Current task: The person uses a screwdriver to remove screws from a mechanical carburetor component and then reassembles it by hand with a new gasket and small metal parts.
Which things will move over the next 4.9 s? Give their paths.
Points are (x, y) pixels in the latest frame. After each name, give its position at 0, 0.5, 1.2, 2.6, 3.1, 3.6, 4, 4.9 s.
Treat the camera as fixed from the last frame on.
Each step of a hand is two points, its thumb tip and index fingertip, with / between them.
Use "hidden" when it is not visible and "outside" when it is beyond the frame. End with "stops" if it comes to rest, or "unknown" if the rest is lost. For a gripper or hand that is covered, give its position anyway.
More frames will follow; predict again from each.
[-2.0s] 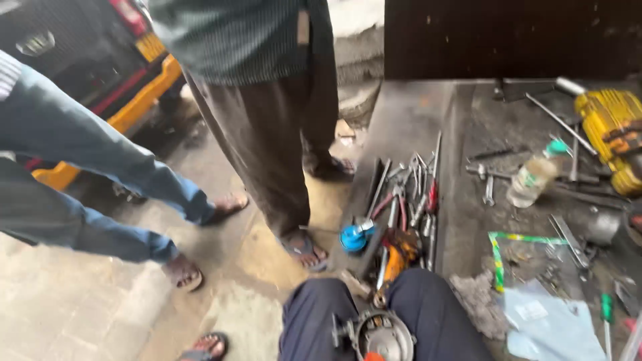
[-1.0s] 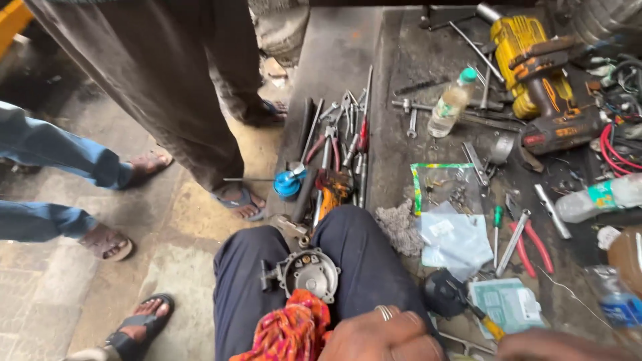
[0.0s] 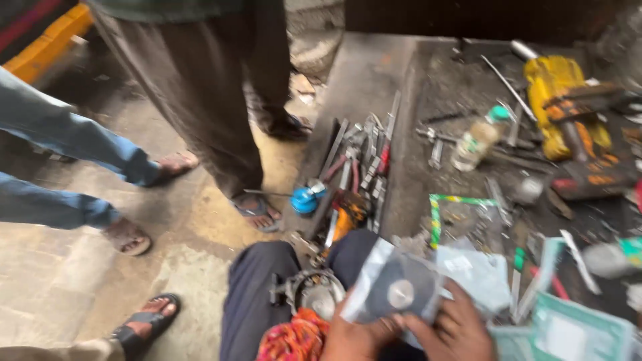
black rubber diaphragm with silver center: (400, 293) (395, 299) (403, 313) hidden hidden hidden outside (407, 222)
clear plastic diaphragm bag: (395, 289) (401, 300) (402, 316) hidden hidden (392, 302) (403, 235) (398, 210)
translucent plastic parts bag: hidden hidden hidden hidden hidden hidden outside (492, 351)
left hand: (398, 323)/(387, 278) (350, 282)/(356, 280) (392, 326)/(396, 312) unknown
right hand: (420, 338)/(432, 314) (427, 324)/(419, 295) (434, 284)/(446, 290) unknown

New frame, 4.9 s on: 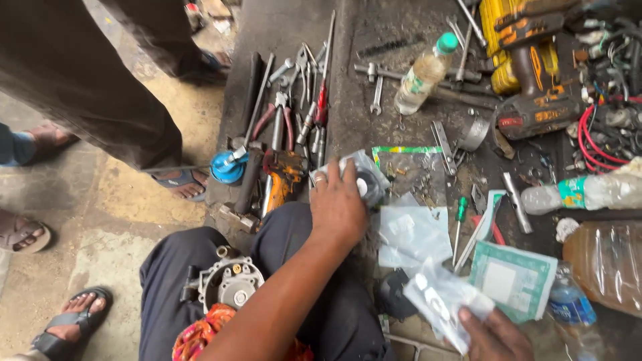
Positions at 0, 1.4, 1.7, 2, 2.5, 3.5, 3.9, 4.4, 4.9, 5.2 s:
clear plastic diaphragm bag: (356, 173) (360, 189) stops
translucent plastic parts bag: (446, 303) outside (407, 360) (397, 354) outside (394, 336) (379, 343) (395, 353) (379, 357) (369, 347)
left hand: (359, 211)/(342, 166) outside/(419, 359) outside/(401, 334) outside/(399, 343) outside/(393, 345) (393, 359)/(376, 334) outside/(369, 353) outside/(403, 325) (389, 351)/(378, 343) (378, 340)/(366, 329)
right hand: (466, 317)/(462, 300) (455, 346)/(441, 330) (424, 356)/(441, 326) (415, 348)/(443, 317) (442, 328)/(461, 306) (421, 323)/(421, 305) (403, 357)/(399, 336) (429, 325)/(405, 317) (439, 333)/(399, 321) (448, 322)/(406, 317)

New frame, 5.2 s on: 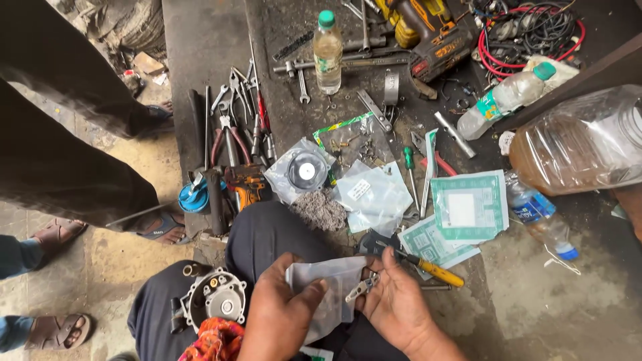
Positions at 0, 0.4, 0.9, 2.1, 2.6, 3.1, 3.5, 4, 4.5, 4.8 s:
green and white printed packet: (431, 246) (431, 246) (431, 246) (431, 246) (431, 246) (431, 246) (431, 246) (431, 246) (415, 250) (442, 272)
translucent plastic parts bag: (326, 294) (318, 276) (446, 254) (455, 249) stops
clear plastic bag with printed white sticker: (369, 194) (369, 194) (369, 194) (369, 194) (361, 188) (364, 186) (383, 151) (355, 165) stops
small metal lever: (361, 289) (386, 286) hidden (386, 292) (290, 321) (292, 317) (294, 313) (288, 316) stops
left hand: (325, 282)/(315, 278) (312, 266)/(312, 262) (364, 274)/(357, 258) (383, 304)/(378, 283) (295, 323)/(294, 318) unknown
right hand: (390, 248)/(358, 259) (376, 269)/(359, 277) (476, 262)/(477, 260) (398, 268)/(386, 253) (346, 220)/(349, 196) (380, 202)/(368, 191) (393, 166)/(393, 141) (385, 285)/(383, 265) (407, 254)/(402, 230) (432, 277)/(424, 255)

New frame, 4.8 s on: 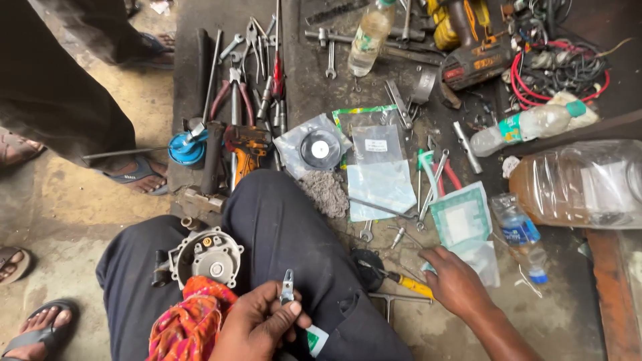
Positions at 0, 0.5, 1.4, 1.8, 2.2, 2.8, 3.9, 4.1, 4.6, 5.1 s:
black rubber diaphragm with silver center: (319, 149) (319, 149) (319, 149) (319, 149) (319, 149) (317, 148) (380, 194) (356, 173) stops
green and white packet with white label: (461, 217) (461, 214) (454, 245) stops
green and white printed packet: (433, 269) (449, 279) hidden hidden hidden hidden hidden hidden hidden hidden
translucent plastic parts bag: (478, 264) (500, 263) (492, 286) (492, 286) (492, 286) hidden hidden hidden hidden hidden
clear plastic bag with printed white sticker: (376, 150) (376, 150) (376, 150) (383, 138) (440, 145) stops
small metal lever: (287, 287) (285, 287) (292, 281) (285, 281) (287, 274) (286, 274) (278, 270) (281, 276) (266, 277) (280, 278)
left hand: (296, 306)/(298, 306) (293, 305)/(299, 298) (296, 299)/(301, 292) (291, 297)/(296, 292) (293, 290)/(298, 290) (294, 286)/(298, 289) (281, 282)/(290, 279) (285, 290)/(289, 277) (264, 307)/(270, 272) (274, 296)/(284, 279)
right hand: (425, 272)/(420, 250) (443, 244)/(447, 231) (413, 237)/(418, 233) (378, 173)/(411, 139) (449, 167)/(459, 138) (318, 197)/(326, 157) (397, 209)/(399, 193) (394, 184)/(394, 162) (339, 172)/(338, 162) (355, 184)/(360, 169)

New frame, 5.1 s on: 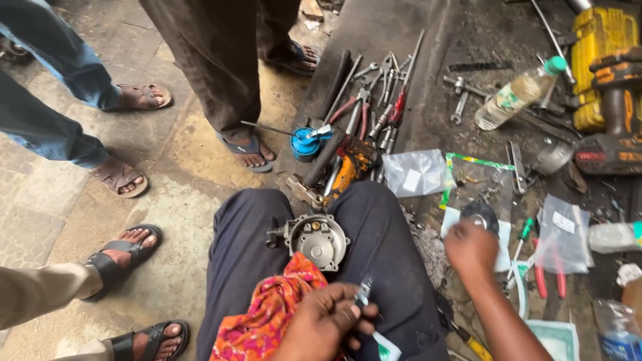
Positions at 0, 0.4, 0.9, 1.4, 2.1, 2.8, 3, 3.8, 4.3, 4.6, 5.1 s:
round metal carburetor housing: (317, 242) (317, 242) (317, 242) (317, 242) (317, 242) (317, 242) (317, 242) (317, 242) (317, 242) (317, 242) (328, 225)
small metal lever: (363, 292) (359, 292) (363, 273) (362, 270) (361, 272) (361, 289) (364, 291) (355, 270) (364, 270) (371, 272) (425, 278)
thin metal pivot pin: hidden (458, 330) (429, 310) (384, 279) (369, 284) hidden hidden (357, 269) (366, 266) (374, 269) hidden
left hand: (355, 306)/(365, 295) (354, 313)/(366, 304) (361, 287)/(369, 282) (362, 285)/(369, 278) (363, 289)/(367, 279) (353, 289)/(365, 281) (356, 292)/(353, 261) (348, 274)/(345, 263) (351, 281)/(355, 264) (345, 266)/(344, 243) (342, 203)/(333, 187)
right hand: (449, 235)/(458, 223) (470, 315)/(462, 310) (394, 294)/(386, 283) (397, 283)/(393, 270) (382, 288)/(380, 278) (377, 297)/(377, 286) (380, 294)/(375, 284) (358, 288)/(363, 266) (367, 281)/(376, 262) (373, 285)/(381, 266) (428, 292)/(439, 278)

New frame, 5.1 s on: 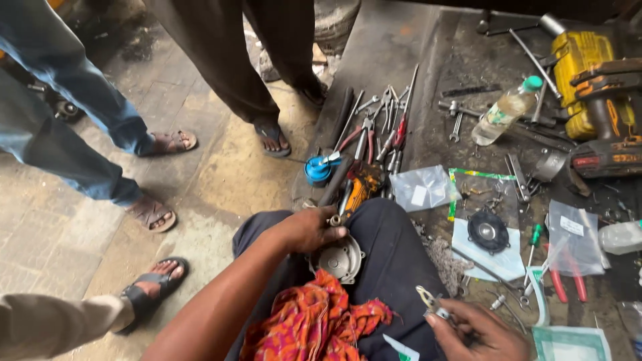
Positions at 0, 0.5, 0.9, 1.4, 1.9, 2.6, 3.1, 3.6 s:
round metal carburetor housing: (337, 256) (362, 276) (353, 305) (348, 307) (349, 309) (352, 308) (347, 307) (361, 307)
small metal lever: (432, 303) (415, 308) (361, 300) (356, 299) (352, 304) (352, 302) (344, 302) (350, 299)
left hand: (348, 233)/(340, 220) (346, 259)/(341, 247) (314, 264)/(348, 279) (309, 267)/(347, 282) (312, 267)/(350, 286) (314, 269)/(347, 282) (312, 268)/(346, 283) (342, 299)/(347, 274)
right hand: (435, 317)/(446, 302) (423, 328)/(435, 304) (359, 307)/(365, 295) (355, 309)/(362, 294) (348, 309)/(354, 295) (344, 321)/(356, 286) (342, 319)/(351, 285) (378, 320)/(389, 287)

